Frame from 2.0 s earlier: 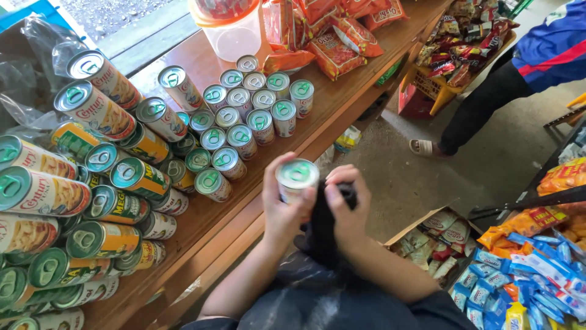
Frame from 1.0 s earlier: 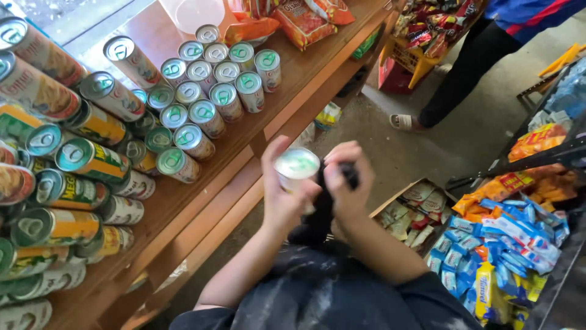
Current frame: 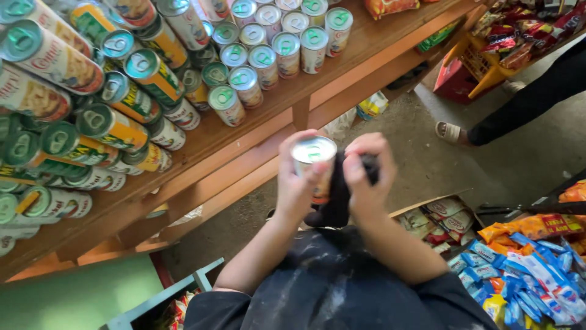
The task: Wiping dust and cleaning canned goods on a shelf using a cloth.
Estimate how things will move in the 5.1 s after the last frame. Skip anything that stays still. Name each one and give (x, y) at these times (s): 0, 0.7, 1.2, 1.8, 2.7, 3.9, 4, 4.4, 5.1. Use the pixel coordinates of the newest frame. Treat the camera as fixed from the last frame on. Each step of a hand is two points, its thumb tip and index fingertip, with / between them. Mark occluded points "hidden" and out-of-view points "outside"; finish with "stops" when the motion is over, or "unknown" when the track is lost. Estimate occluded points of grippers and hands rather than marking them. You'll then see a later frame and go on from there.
white Century tuna can: (315, 168) (262, 172) (256, 176) (312, 231) (339, 265) (338, 256) (321, 240) (319, 227) (322, 226)
black cloth: (341, 191) (284, 192) (275, 218) (338, 247) (367, 264) (363, 269) (344, 278) (340, 279) (344, 261)
left hand: (327, 168)/(309, 131) (252, 169)/(262, 127) (262, 185)/(264, 142) (336, 257)/(315, 194) (346, 281)/(342, 213) (354, 275)/(342, 203) (327, 244)/(303, 178) (322, 239)/(301, 179) (308, 219)/(313, 177)
right hand: (348, 155)/(351, 155) (300, 156)/(304, 155) (284, 190)/(293, 187) (348, 219)/(349, 214) (377, 233)/(373, 227) (379, 236)/(374, 231) (355, 247)/(356, 241) (347, 249)/(351, 243) (361, 222)/(360, 218)

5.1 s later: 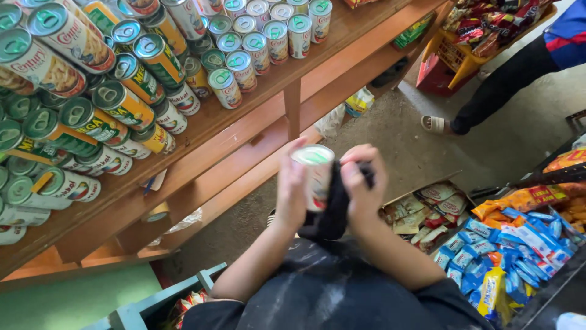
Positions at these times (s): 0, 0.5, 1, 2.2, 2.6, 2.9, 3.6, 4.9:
white Century tuna can: (313, 176) (317, 172) (336, 186) (333, 197) (336, 192) (327, 185) (325, 178) (318, 183)
black cloth: (335, 204) (338, 204) (359, 195) (356, 200) (358, 198) (353, 201) (339, 217) (338, 209)
left hand: (300, 167)/(302, 137) (299, 161)/(313, 140) (366, 207)/(337, 159) (350, 208)/(331, 160) (331, 186)/(318, 150) (330, 191)/(315, 160) (343, 200)/(312, 157) (340, 200)/(313, 165)
right hand: (346, 164)/(346, 165) (350, 169)/(349, 168) (371, 151)/(364, 152) (368, 159)/(362, 159) (371, 155)/(364, 153) (362, 160)/(358, 160) (351, 176)/(351, 175) (350, 167)/(349, 167)

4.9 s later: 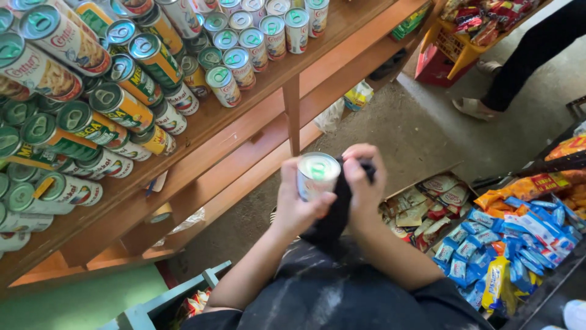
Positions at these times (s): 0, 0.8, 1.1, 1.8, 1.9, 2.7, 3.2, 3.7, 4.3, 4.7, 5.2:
white Century tuna can: (317, 179) (308, 169) (309, 171) (324, 183) (306, 172) (313, 170) (317, 173) (338, 188) (318, 171) (310, 165) (319, 173)
black cloth: (337, 204) (328, 207) (330, 201) (350, 188) (331, 198) (332, 198) (336, 203) (360, 180) (337, 195) (328, 199) (336, 200)
left hand: (339, 195)/(311, 161) (336, 192)/(294, 143) (340, 186)/(306, 142) (343, 192)/(316, 147) (316, 175)/(300, 139) (294, 159)/(289, 136) (321, 175)/(302, 139) (356, 208)/(335, 169) (326, 170)/(308, 140) (304, 161)/(305, 128) (334, 181)/(316, 155)
right hand: (348, 161)/(347, 162) (337, 172)/(341, 172) (340, 167)/(341, 169) (361, 153)/(359, 152) (338, 167)/(339, 168) (344, 166)/(346, 167) (348, 167)/(348, 168) (366, 145)/(362, 143) (348, 158)/(352, 160) (339, 166)/(342, 167) (348, 160)/(351, 161)

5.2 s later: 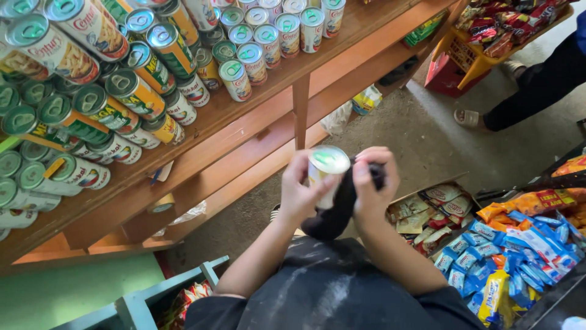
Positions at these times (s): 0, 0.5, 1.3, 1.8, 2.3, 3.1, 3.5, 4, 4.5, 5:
white Century tuna can: (326, 174) (341, 191) (337, 195) (322, 181) (309, 177) (313, 165) (319, 170) (303, 167) (308, 177) (306, 171)
black cloth: (342, 202) (364, 185) (363, 186) (340, 199) (333, 210) (333, 208) (340, 193) (331, 205) (341, 193) (338, 198)
left hand: (341, 183)/(325, 155) (360, 224)/(345, 172) (348, 197)/(345, 167) (317, 172)/(313, 135) (282, 159)/(294, 130) (284, 149)/(315, 151) (298, 153)/(310, 148) (285, 153)/(293, 143) (290, 165)/(299, 150) (284, 156)/(295, 144)
right hand: (357, 162)/(360, 164) (377, 155)/(373, 155) (379, 151)/(375, 150) (355, 163)/(355, 162) (337, 171)/(338, 169) (315, 190)/(319, 183) (325, 175)/(332, 168) (316, 184)/(332, 166) (324, 183)/(349, 158) (326, 177)/(343, 167)

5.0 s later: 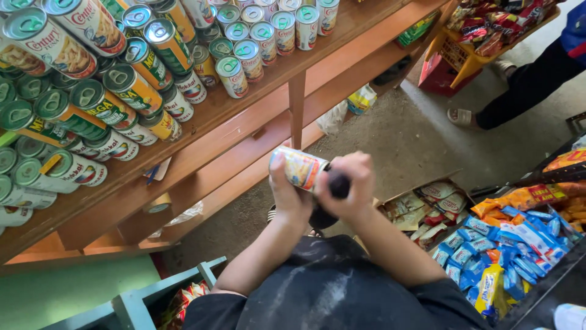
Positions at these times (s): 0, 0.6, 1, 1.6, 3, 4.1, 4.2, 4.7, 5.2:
black cloth: (331, 194) (329, 202) (324, 202) (320, 202) (331, 193) (329, 201) (327, 203) (331, 198) (327, 203)
right hand: (319, 173)/(335, 163) (328, 170)/(336, 165) (313, 183)/(324, 175) (311, 176)/(320, 171) (321, 167)/(331, 162) (328, 175)/(336, 170) (323, 181)/(332, 177) (337, 168)/(347, 165) (324, 180)/(336, 176)

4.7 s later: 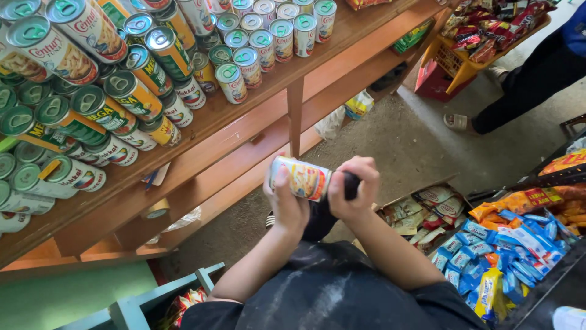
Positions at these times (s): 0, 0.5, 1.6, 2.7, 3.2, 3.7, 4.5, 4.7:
white Century tuna can: (300, 179) (294, 177) (307, 190) (306, 197) (319, 197) (319, 184) (316, 182) (323, 191)
black cloth: (330, 202) (325, 207) (343, 204) (339, 230) (354, 214) (360, 207) (352, 207) (361, 207)
left hand: (283, 167)/(284, 154) (276, 164)/(279, 150) (307, 175)/(307, 173) (299, 180)/(301, 183) (316, 180)/(314, 183) (316, 167)/(314, 171) (314, 167)/(312, 170) (320, 175)/(317, 177)
right hand: (335, 172)/(345, 169) (322, 184)/(334, 180) (334, 183)/(344, 169) (323, 219)/(339, 199) (348, 196)/(360, 174) (351, 185)/(365, 163) (348, 200)/(361, 168) (374, 182)/(384, 159)

